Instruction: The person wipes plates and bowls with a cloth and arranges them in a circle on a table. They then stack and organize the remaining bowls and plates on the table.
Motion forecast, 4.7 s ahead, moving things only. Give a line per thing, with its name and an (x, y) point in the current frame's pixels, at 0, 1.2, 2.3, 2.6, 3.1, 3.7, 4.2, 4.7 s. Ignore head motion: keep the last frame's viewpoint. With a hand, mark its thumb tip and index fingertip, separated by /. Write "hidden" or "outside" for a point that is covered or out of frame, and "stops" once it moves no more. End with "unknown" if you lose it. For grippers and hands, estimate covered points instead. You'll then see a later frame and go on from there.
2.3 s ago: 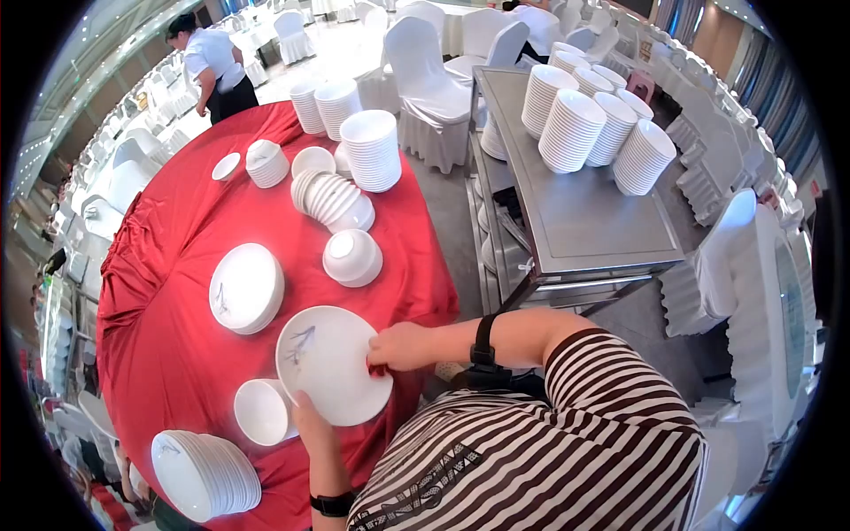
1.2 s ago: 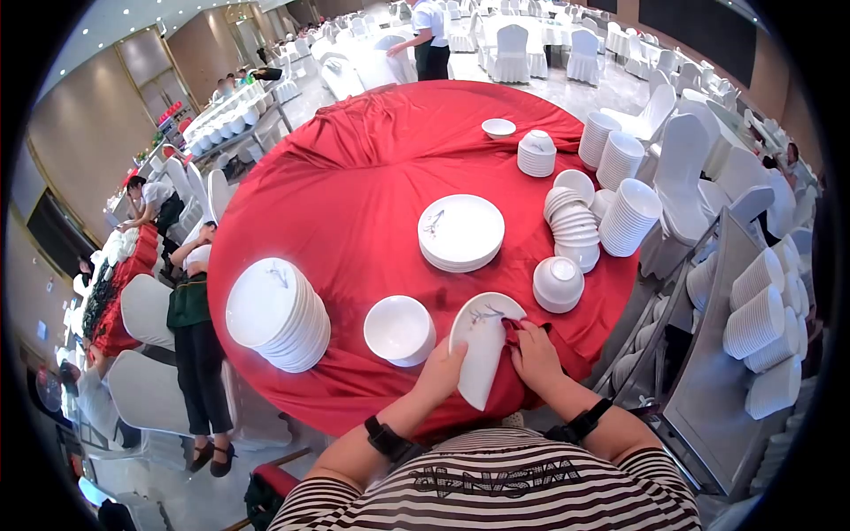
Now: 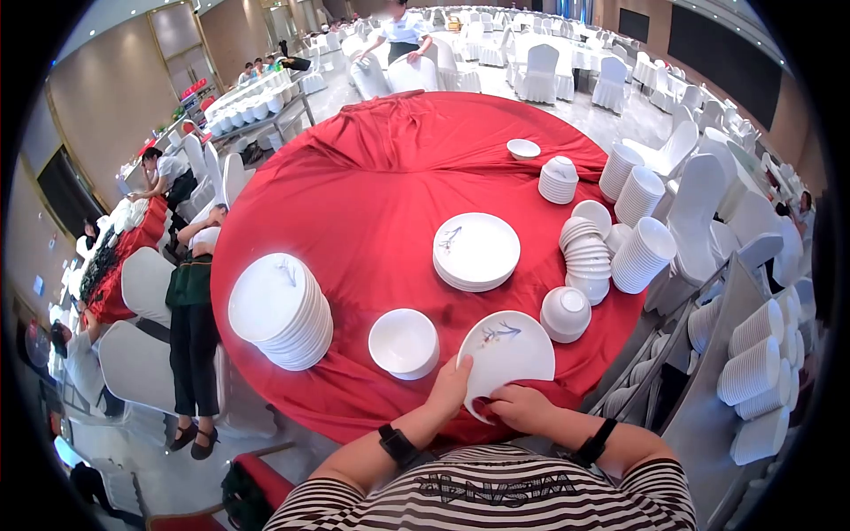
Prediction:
white plate with flower print: (506, 361) (493, 336) (253, 299) (256, 295) (381, 252) (471, 245) (398, 231) (386, 266)
red tablecloth: (418, 252) (399, 267) (410, 261) (416, 258) (440, 263) (476, 251) (452, 263) (438, 261)
left hand: (469, 355)/(478, 356) (451, 342)/(456, 335) (228, 322)/(225, 307) (229, 321)/(226, 308) (336, 270)/(332, 256) (444, 254)/(444, 242) (369, 249)/(368, 241) (365, 281)/(367, 278)
right hand: (501, 410)/(494, 408) (501, 393)/(501, 390) (532, 383)/(531, 379) (532, 383)/(530, 379) (527, 384)/(526, 380) (541, 391)/(540, 387) stops

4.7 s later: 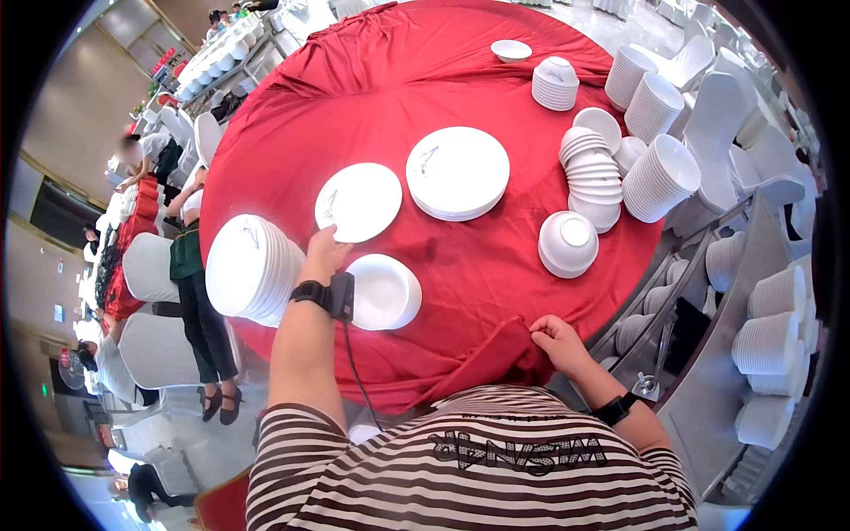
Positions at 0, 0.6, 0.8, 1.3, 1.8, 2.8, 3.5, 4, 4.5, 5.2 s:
white plate with flower print: (457, 169) (457, 169) (457, 169) (457, 169) (464, 173) (495, 289) (504, 321) (482, 319) (358, 208) (353, 201)
red tablecloth: (418, 186) (408, 196) (415, 193) (415, 193) (441, 175) (448, 189) (422, 198) (422, 198) (415, 192) (441, 179)
left hand: (336, 224)/(340, 218) (349, 296)/(358, 285) (321, 307)/(323, 298) (486, 228)/(482, 201) (471, 210)/(469, 208) (460, 294)/(458, 294) (475, 393)/(478, 382) (438, 326)/(445, 306) (301, 239)/(309, 224) (335, 224)/(331, 213)
right hand: (533, 335)/(531, 330) (493, 324)/(492, 316) (485, 332)/(490, 321) (503, 353)/(509, 342) (519, 351)/(522, 340) (500, 318)/(493, 315) (554, 291)/(527, 292) (535, 298)/(531, 286) (541, 306)/(541, 298) (549, 325)/(552, 316)

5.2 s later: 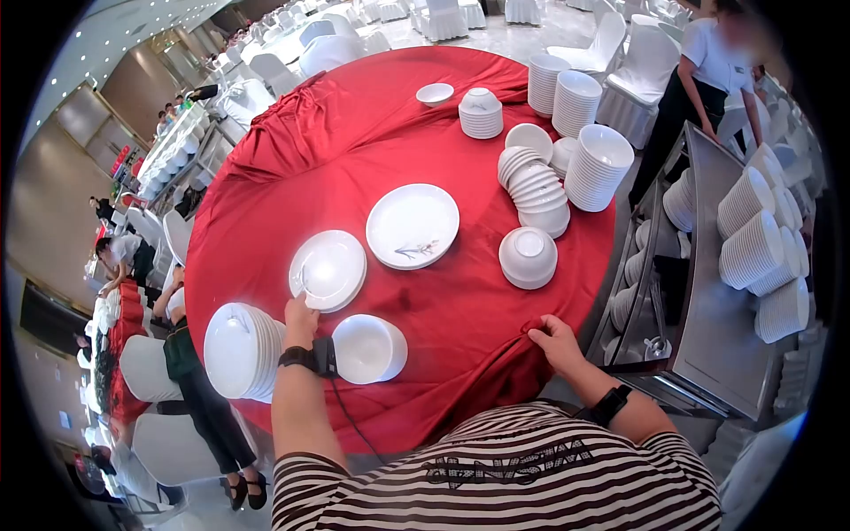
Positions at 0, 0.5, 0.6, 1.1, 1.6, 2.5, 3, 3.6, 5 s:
white plate with flower print: (412, 224) (412, 224) (412, 224) (424, 232) (454, 325) (482, 332) (398, 290) (320, 275) (328, 267)
white plate with flower print: hidden hidden hidden (418, 216) (418, 216) (418, 216) (418, 216) (418, 216) (423, 244)
red tablecloth: (396, 232) (402, 227) (410, 224) (444, 213) (422, 230) (461, 233) (429, 230) (406, 230) (423, 216)
left hand: (315, 295)/(309, 286) (420, 247)/(423, 266) (422, 256)/(430, 277) (409, 261)/(407, 255) (432, 332)/(431, 326) (459, 343)/(456, 330) (342, 313)/(341, 298) (306, 295)/(308, 291) (395, 272)/(392, 262)
right hand: (530, 332)/(531, 324) (519, 328)/(518, 324) (519, 327)/(518, 323) (525, 329)/(522, 325) (490, 299)/(485, 295) (486, 328)/(483, 325) (474, 364)/(465, 362) (522, 344)/(516, 335) (532, 336)/(525, 329)

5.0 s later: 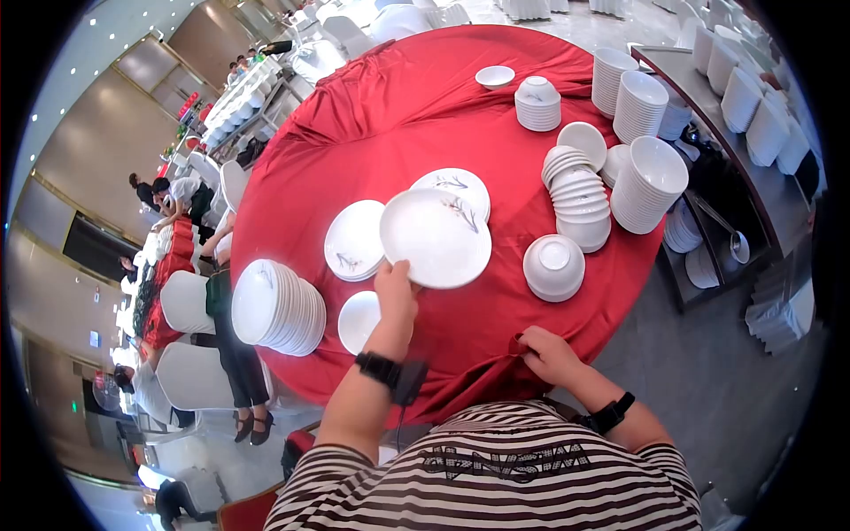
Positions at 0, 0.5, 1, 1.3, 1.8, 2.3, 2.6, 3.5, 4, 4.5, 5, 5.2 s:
white plate with flower print: (436, 238) (475, 310) (438, 316) (467, 312) (415, 311) (417, 345) (405, 347) (406, 306) (301, 221) (350, 240) stops
white plate with flower print: (454, 190) (454, 190) (454, 190) (454, 190) (454, 190) (454, 190) (454, 190) (454, 190) (454, 190) (454, 190) (454, 190) (447, 212)
red tablecloth: (438, 210) (376, 220) (358, 227) (365, 227) (338, 247) (344, 246) (359, 241) (351, 244) (374, 229) (368, 215) (378, 212) (377, 209)
left hand: (404, 260)/(406, 249) (445, 324)/(453, 311) (404, 316)/(417, 307) (425, 318)/(442, 310) (379, 308)/(395, 298) (400, 349)/(407, 315) (389, 354)/(395, 345) (385, 309)/(399, 304) (304, 251)/(300, 245) (360, 263)/(368, 250) (448, 263)/(448, 225) (454, 250)/(454, 238)
right hand: (527, 354)/(522, 345) (463, 316)/(463, 303) (464, 363)/(458, 350) (434, 344)/(434, 336) (481, 357)/(460, 343) (494, 352)/(480, 343) (518, 330)/(508, 313) (503, 330)/(498, 320) (523, 342)/(522, 334) (531, 357)/(529, 344) stops

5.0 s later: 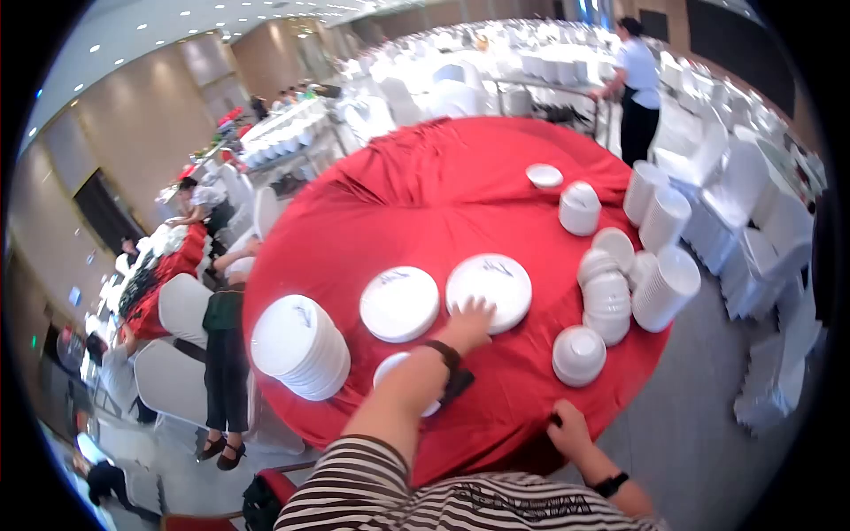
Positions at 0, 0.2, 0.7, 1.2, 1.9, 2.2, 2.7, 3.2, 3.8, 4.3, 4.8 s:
white plate with flower print: (489, 292) (488, 295) (489, 300) (486, 299) (499, 376) (500, 392) (458, 382) (503, 385) (501, 403) (503, 385) (483, 414)
red tablecloth: (452, 281) (449, 278) (466, 283) (472, 285) (448, 284) (448, 284) (448, 284) (476, 306) (473, 294) (466, 293) (460, 293)
left hand: (486, 340)/(493, 306) (492, 329)/(494, 318) (478, 337)/(480, 328) (486, 328)/(490, 315) (445, 396)/(460, 382) (437, 397)/(434, 366) (402, 381)/(418, 374) (478, 392)/(476, 381) (484, 407)/(493, 400) (465, 390)/(474, 384) (463, 396)/(468, 381)
right hand: (551, 423)/(552, 415) (553, 425)/(553, 414) (545, 419)/(542, 408) (550, 423)/(549, 412) (566, 373)/(532, 383) (542, 391)/(530, 384) (555, 442)/(548, 422) (532, 395)/(531, 376) (503, 434)/(495, 402) (486, 436)/(478, 411) (524, 424)/(518, 416)

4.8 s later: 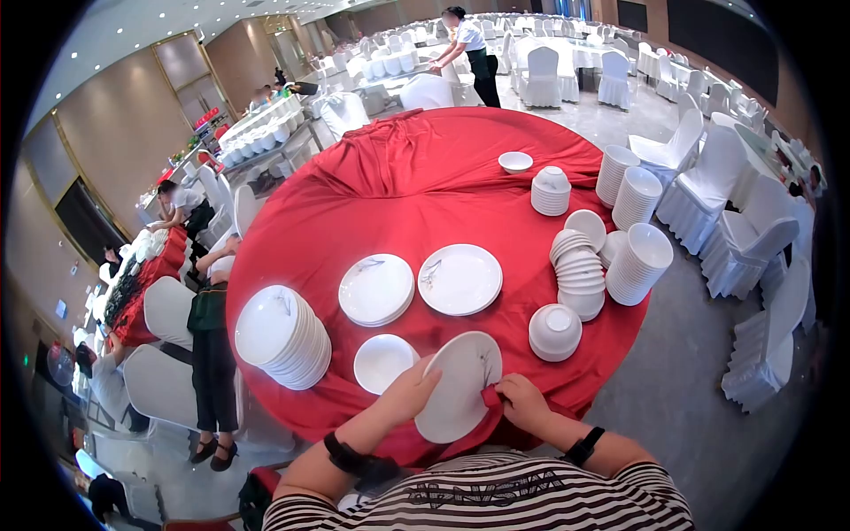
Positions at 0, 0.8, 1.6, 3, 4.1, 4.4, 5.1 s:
white plate with flower print: (458, 386) (450, 362) (478, 363) (376, 284) stops
white plate with flower print: (460, 279) (460, 279) (460, 279) (460, 279) (488, 290) (473, 369) (452, 372)
left hand: (439, 371)/(443, 357) (418, 360)/(420, 347) (443, 365)/(449, 357) (380, 312)/(388, 297) (461, 314)/(461, 310) (428, 401)/(432, 388) (400, 373)/(410, 365)
right hand: (503, 399)/(496, 391) (480, 421)/(475, 386) (522, 391)/(517, 378) (544, 412)/(539, 405) (542, 397)/(536, 387) (543, 349)/(510, 359) (515, 397)/(518, 372)

